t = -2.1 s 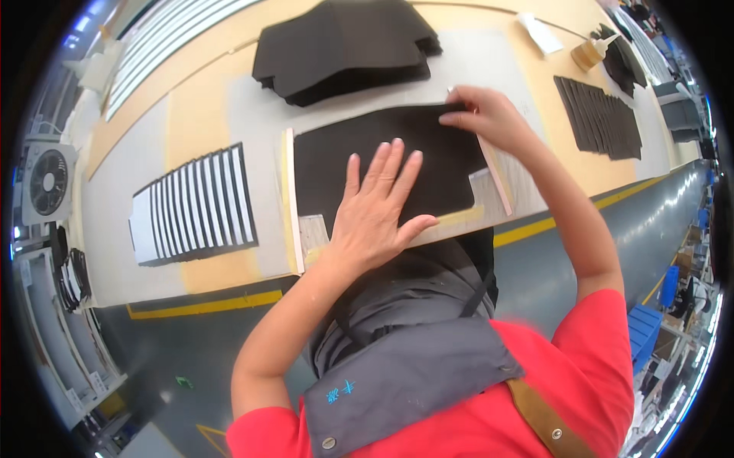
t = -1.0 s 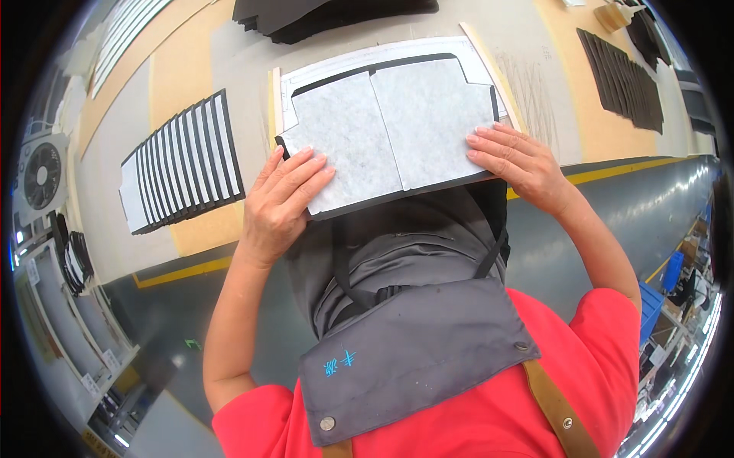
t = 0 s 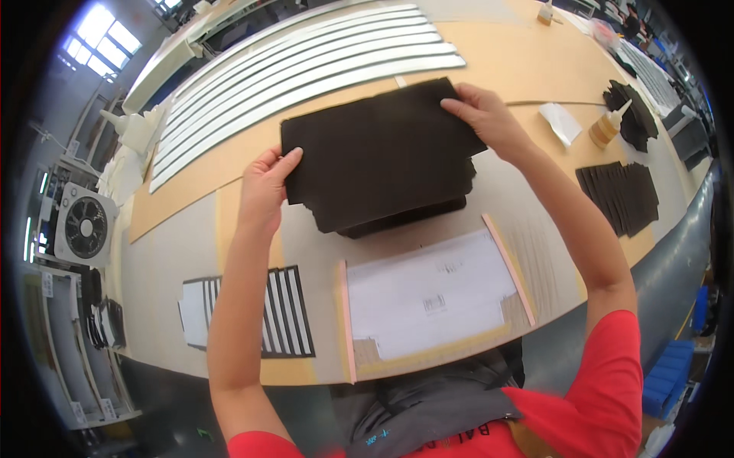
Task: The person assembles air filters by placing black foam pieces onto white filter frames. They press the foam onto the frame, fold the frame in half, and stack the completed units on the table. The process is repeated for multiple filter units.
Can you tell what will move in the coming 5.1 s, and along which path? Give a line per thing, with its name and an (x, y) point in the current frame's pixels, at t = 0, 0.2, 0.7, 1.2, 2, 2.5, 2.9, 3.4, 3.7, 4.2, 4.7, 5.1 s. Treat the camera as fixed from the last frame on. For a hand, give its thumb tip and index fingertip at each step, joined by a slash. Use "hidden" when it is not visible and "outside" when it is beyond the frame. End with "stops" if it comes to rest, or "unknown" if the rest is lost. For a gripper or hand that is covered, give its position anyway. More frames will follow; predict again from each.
black notched half panel: hidden hidden hidden hidden (473, 289) (457, 283) (450, 276) (454, 277) (453, 278) (455, 279) (456, 280) (462, 283)
black notched half panel: hidden hidden hidden (592, 205) (484, 287) (469, 279) (551, 235) (566, 234) stops
left hand: (295, 151)/(302, 145) (315, 156)/(317, 156) (270, 187)/(259, 171) (315, 276)/(312, 262) (455, 294)/(432, 253) (435, 279)/(437, 266) (421, 272)/(430, 264) (426, 276)/(432, 268) (429, 277)/(433, 267) (427, 280)/(432, 270) (422, 283)/(419, 267) (479, 269)/(487, 247)
right hand: (443, 99)/(439, 104) (431, 117)/(433, 122) (516, 139)/(517, 131) (571, 166)/(572, 167) (455, 233)/(460, 225) (492, 225)/(495, 223) (574, 201)/(576, 198) (558, 249)/(556, 229) (548, 272)/(544, 253) (505, 310)/(501, 283) stops

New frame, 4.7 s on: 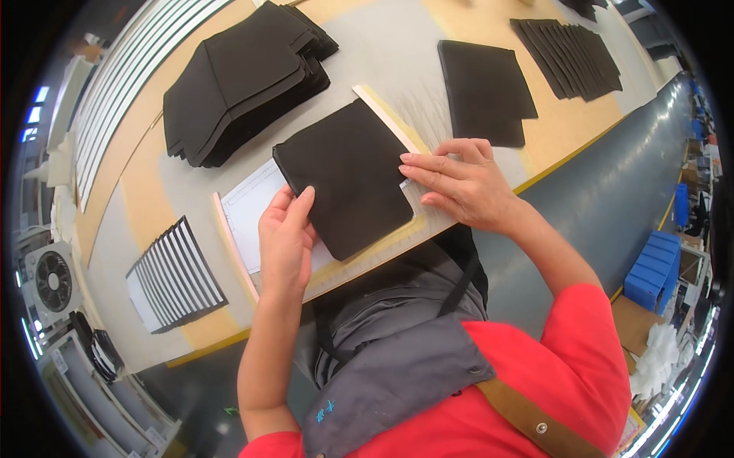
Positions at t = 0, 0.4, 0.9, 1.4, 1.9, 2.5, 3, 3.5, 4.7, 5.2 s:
black half panel with white backing: (141, 300) (141, 300) (141, 300) (141, 300) (141, 300) (141, 300) (156, 289) (86, 343) (214, 251) (245, 230)
left hand: (305, 190)/(304, 173) (369, 155)/(369, 125) (370, 149)/(371, 121) (371, 145)/(374, 117) (371, 144)/(374, 117) (299, 151)/(276, 118) (150, 296)/(144, 297) (95, 351)/(91, 347) (229, 257)/(217, 236) (244, 244)/(242, 228)
right hand: (423, 202)/(411, 168) (423, 201)/(409, 170) (421, 206)/(407, 174) (422, 202)/(408, 170) (423, 192)/(410, 167) (453, 169)/(433, 143) (440, 146)/(418, 122) (395, 163)/(365, 141) (349, 196)/(337, 159) (391, 228)/(367, 186)

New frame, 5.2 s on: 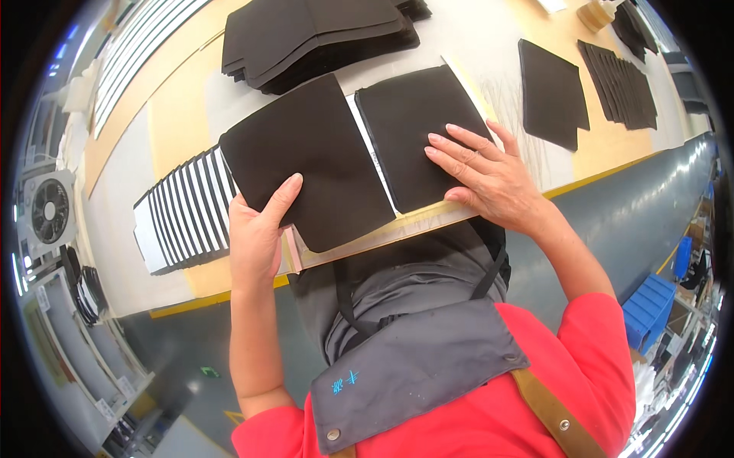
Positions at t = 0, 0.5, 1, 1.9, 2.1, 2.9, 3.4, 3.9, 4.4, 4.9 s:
black half panel with white backing: (307, 160) (326, 159) (330, 158) (331, 159) (333, 160) (333, 160) (334, 160) (333, 160) (333, 159) (327, 160)
left hand: (294, 180)/(292, 165) (310, 170)/(309, 160) (315, 169)/(311, 162) stops
right hand: (446, 198)/(432, 151) (443, 200)/(431, 152) (442, 200)/(430, 152) (444, 199)/(431, 151) (443, 199)/(433, 151) (442, 200)/(430, 153) (443, 201)/(429, 152) (423, 246)/(400, 188) (421, 255)/(395, 195) (422, 260)/(396, 200)

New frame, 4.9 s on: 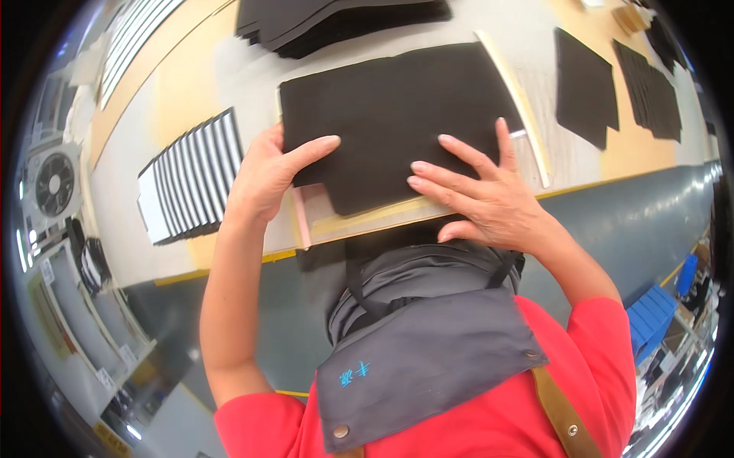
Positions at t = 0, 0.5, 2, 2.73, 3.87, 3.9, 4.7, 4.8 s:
left hand: (334, 141)/(328, 123) (314, 151)/(301, 129) (318, 149)/(287, 117) (361, 143)/(364, 111) (414, 139)/(409, 96) (419, 148)/(416, 104) (378, 183)/(380, 141) (381, 193)/(394, 160)
right hand: (440, 244)/(418, 179) (445, 234)/(425, 175) (447, 232)/(427, 174) (443, 233)/(423, 180) (451, 210)/(444, 176) stops

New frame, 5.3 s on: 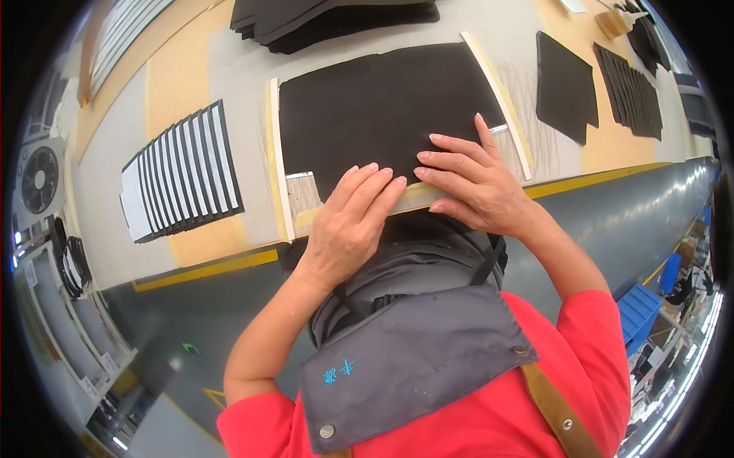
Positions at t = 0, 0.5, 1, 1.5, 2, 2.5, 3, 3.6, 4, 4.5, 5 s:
left hand: (373, 204)/(400, 179) (393, 221)/(408, 182) (398, 226)/(413, 190) (400, 225)/(412, 188) (384, 158)/(397, 118) (376, 113)/(387, 78) (378, 108)/(386, 75) (417, 238)/(413, 180) (418, 238)/(416, 180) (389, 114)/(385, 73) (326, 92)/(273, 46)
right hand: (432, 209)/(423, 174) (418, 201)/(395, 144) (401, 119)/(380, 79) (396, 115)/(378, 76) (437, 144)/(430, 110) (419, 211)/(400, 174) (442, 246)/(428, 217) (414, 179)/(397, 131) (381, 104)/(373, 64) (447, 63)/(445, 47) (450, 53)/(460, 48)

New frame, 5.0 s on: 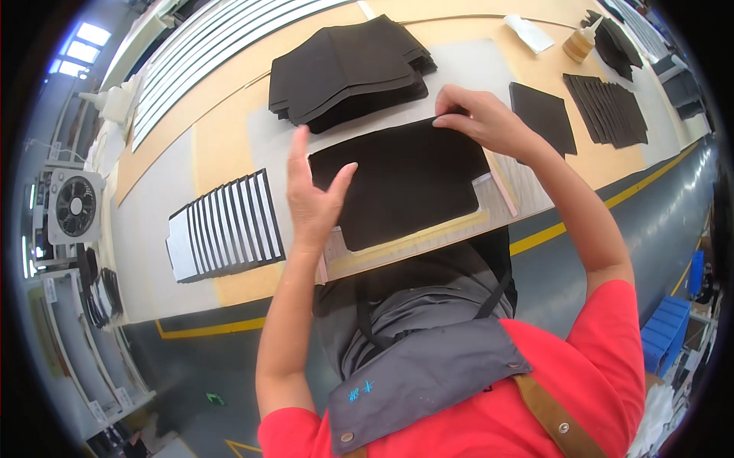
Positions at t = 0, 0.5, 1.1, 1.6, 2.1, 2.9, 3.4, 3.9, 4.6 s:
black notched half panel: (440, 174) (429, 156) (428, 198) (431, 203) (432, 200) (423, 201) (388, 56) (388, 47) (388, 47)
black notched half panel: (544, 117) (544, 117) (544, 117) (544, 117) (544, 117) (544, 117) (544, 117) (544, 117) (562, 130)
black half panel with white backing: (359, 189) (327, 193) (357, 230) (359, 234) (361, 225) (353, 226) (287, 91) (318, 72) (318, 72)
left hand: (348, 165)/(305, 127) (298, 228)/(302, 226) (322, 267)/(347, 248) (328, 271)/(351, 253) (322, 265)/(349, 247) (318, 262)/(342, 244) (247, 73)/(254, 74) (271, 110)/(258, 90) (306, 199)/(308, 182)
right hand: (439, 123)/(446, 116) (500, 183)/(504, 181) (469, 278)/(449, 228) (397, 219)/(386, 169) (442, 260)/(423, 204) (444, 261)/(424, 226) (424, 21)/(426, 21) (501, 40)/(506, 35) (574, 99)/(573, 90)

